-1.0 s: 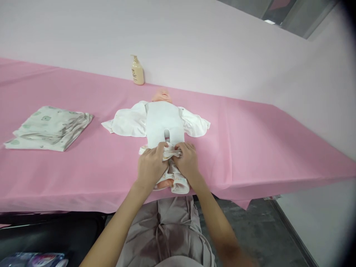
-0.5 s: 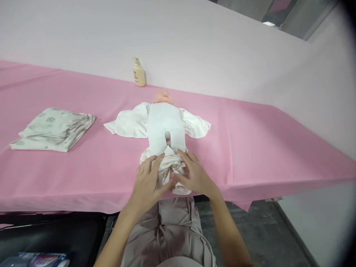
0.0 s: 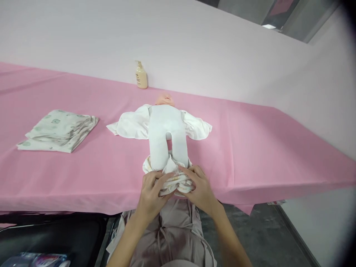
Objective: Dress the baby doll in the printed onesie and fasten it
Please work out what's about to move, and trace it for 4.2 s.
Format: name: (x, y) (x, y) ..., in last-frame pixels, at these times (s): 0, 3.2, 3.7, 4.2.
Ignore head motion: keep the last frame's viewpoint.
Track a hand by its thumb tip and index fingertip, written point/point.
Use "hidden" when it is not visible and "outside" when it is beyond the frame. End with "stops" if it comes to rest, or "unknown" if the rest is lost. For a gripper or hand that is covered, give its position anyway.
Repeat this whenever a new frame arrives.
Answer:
printed baby pants: (173, 178) (158, 243) (175, 238) (183, 224)
left hand: (172, 183)/(173, 174) (135, 252)/(127, 265) unknown
right hand: (177, 186)/(176, 167) (198, 225)/(205, 230) (213, 222)/(223, 223) (177, 259)/(177, 237)

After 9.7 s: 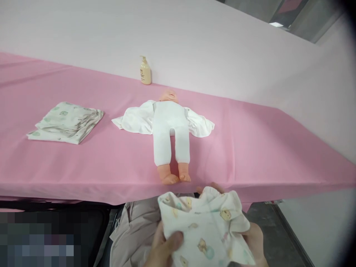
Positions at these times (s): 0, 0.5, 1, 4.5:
printed baby pants: (203, 230) (177, 225) (176, 231) (99, 103)
left hand: (182, 230)/(185, 216) (167, 210)/(163, 201) (162, 216)/(161, 208) (90, 126)/(83, 115)

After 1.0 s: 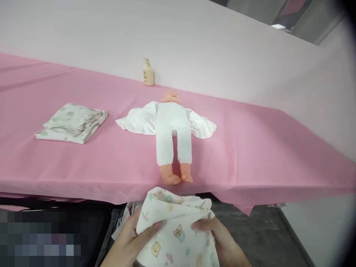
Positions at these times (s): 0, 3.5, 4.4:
printed baby pants: (178, 230) (104, 103) (107, 101)
left hand: (165, 214)/(164, 207) (95, 126)/(88, 115) (154, 110)/(154, 107)
right hand: (193, 227)/(184, 200) (124, 108)/(119, 104) unknown

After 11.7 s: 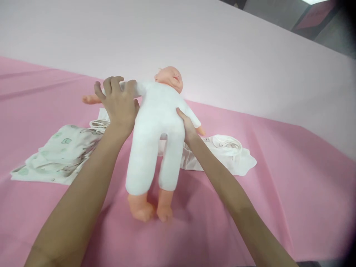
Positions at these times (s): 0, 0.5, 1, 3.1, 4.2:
white long-sleeved baby wrap top: (220, 154) (220, 154) (220, 154) outside outside
baby doll: (160, 115) (158, 117) (157, 119) (176, 137) (176, 137)

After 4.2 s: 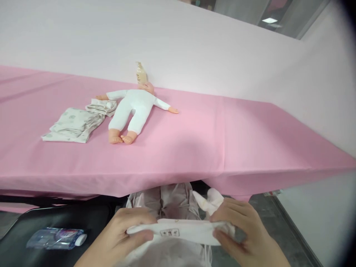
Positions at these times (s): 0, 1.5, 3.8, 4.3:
white long-sleeved baby wrap top: (178, 234) (170, 226) (171, 232) (167, 235)
right hand: (215, 231)/(213, 225) (211, 215)/(203, 212) (202, 246)/(200, 248) (207, 227)/(201, 234)

